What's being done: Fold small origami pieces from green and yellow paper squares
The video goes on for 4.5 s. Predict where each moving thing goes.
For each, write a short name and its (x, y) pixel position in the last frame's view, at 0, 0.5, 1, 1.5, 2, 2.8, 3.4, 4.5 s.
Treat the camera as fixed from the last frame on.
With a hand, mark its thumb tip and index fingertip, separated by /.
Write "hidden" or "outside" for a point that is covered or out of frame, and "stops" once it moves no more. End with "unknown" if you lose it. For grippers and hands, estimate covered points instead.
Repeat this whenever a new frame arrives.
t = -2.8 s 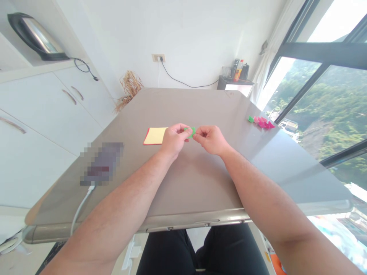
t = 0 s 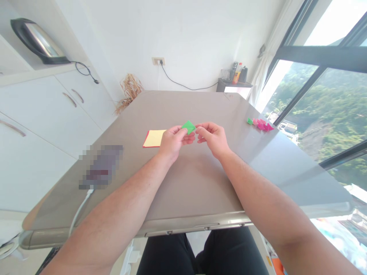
small folded green origami paper: (189, 127) (192, 132) (191, 132) (190, 130) (191, 134) (191, 133) (192, 128) (194, 127)
left hand: (189, 130)/(191, 131) (193, 131)/(193, 135) (194, 133)/(192, 136) stops
right hand: (197, 129)/(196, 128) (197, 136)/(194, 136) (194, 137)/(195, 137) (193, 135)/(196, 128) (195, 135)/(194, 134) (194, 135)/(194, 132) (194, 134)/(196, 135) (194, 132)/(196, 135)

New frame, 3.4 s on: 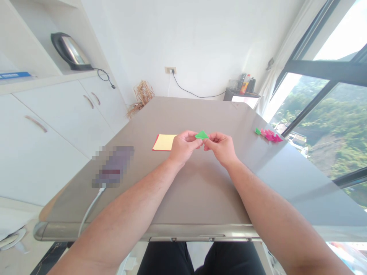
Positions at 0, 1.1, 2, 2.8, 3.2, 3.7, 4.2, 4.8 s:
left hand: (204, 140)/(200, 137) (206, 139)/(203, 138) (203, 138)/(201, 137) (201, 137)/(199, 138) (202, 137)/(200, 138) (202, 139)/(199, 141) (198, 136)/(199, 140) (199, 139)/(200, 130)

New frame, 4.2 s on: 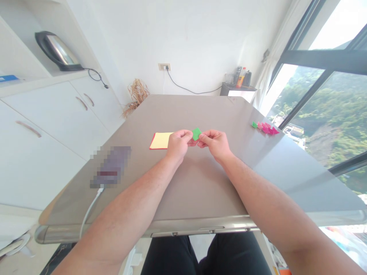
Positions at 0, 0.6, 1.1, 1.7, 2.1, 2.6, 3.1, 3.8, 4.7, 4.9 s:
left hand: (194, 132)/(195, 136) (196, 136)/(195, 127) (199, 138)/(196, 137) (196, 138)/(195, 135) (196, 138)/(194, 136) (198, 136)/(195, 132) (197, 136)/(194, 133) (197, 135)/(194, 133) (198, 136)/(197, 136) (197, 136)/(196, 136)

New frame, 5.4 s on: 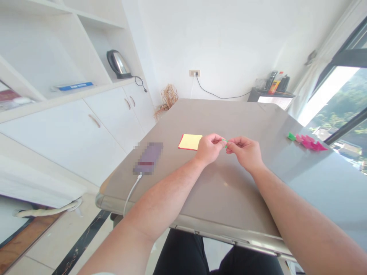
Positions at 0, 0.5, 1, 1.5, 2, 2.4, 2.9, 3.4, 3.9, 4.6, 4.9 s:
left hand: (225, 142)/(224, 143) (225, 143)/(224, 145) (190, 132)/(171, 122) (191, 129)/(179, 119) (225, 143)/(223, 145) (223, 145)/(221, 148) (221, 145)/(221, 149) (221, 145)/(221, 147) (222, 143)/(221, 144) (222, 138)/(220, 140) (223, 138)/(222, 139)

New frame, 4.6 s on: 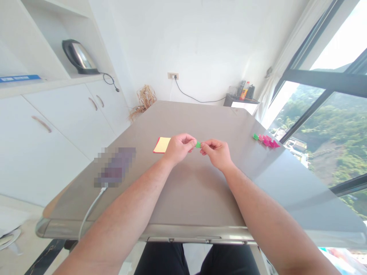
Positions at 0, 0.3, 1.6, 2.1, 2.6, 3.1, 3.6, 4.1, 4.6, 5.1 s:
left hand: (197, 141)/(195, 143) (198, 141)/(198, 142) (203, 149)/(202, 142) (203, 150)/(202, 143) (200, 149)/(202, 143) (200, 148)/(203, 144) (198, 148)/(204, 144) (199, 147)/(201, 142) (198, 148)/(202, 142) (196, 144)/(198, 140)

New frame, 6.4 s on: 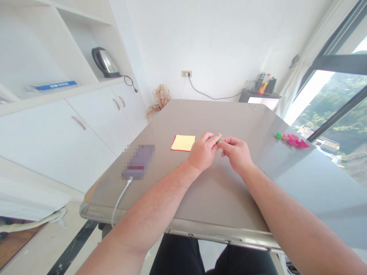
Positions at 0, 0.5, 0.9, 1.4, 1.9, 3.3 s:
left hand: (218, 143)/(221, 137) (220, 144)/(221, 139) (219, 145)/(222, 140) (224, 142)/(224, 143) (219, 144)/(219, 147) (216, 143)/(217, 142)
right hand: (218, 144)/(219, 145) (218, 144)/(222, 147) (218, 143)/(222, 147) (221, 139)/(220, 145) (217, 148)/(215, 148) (213, 149)/(210, 146)

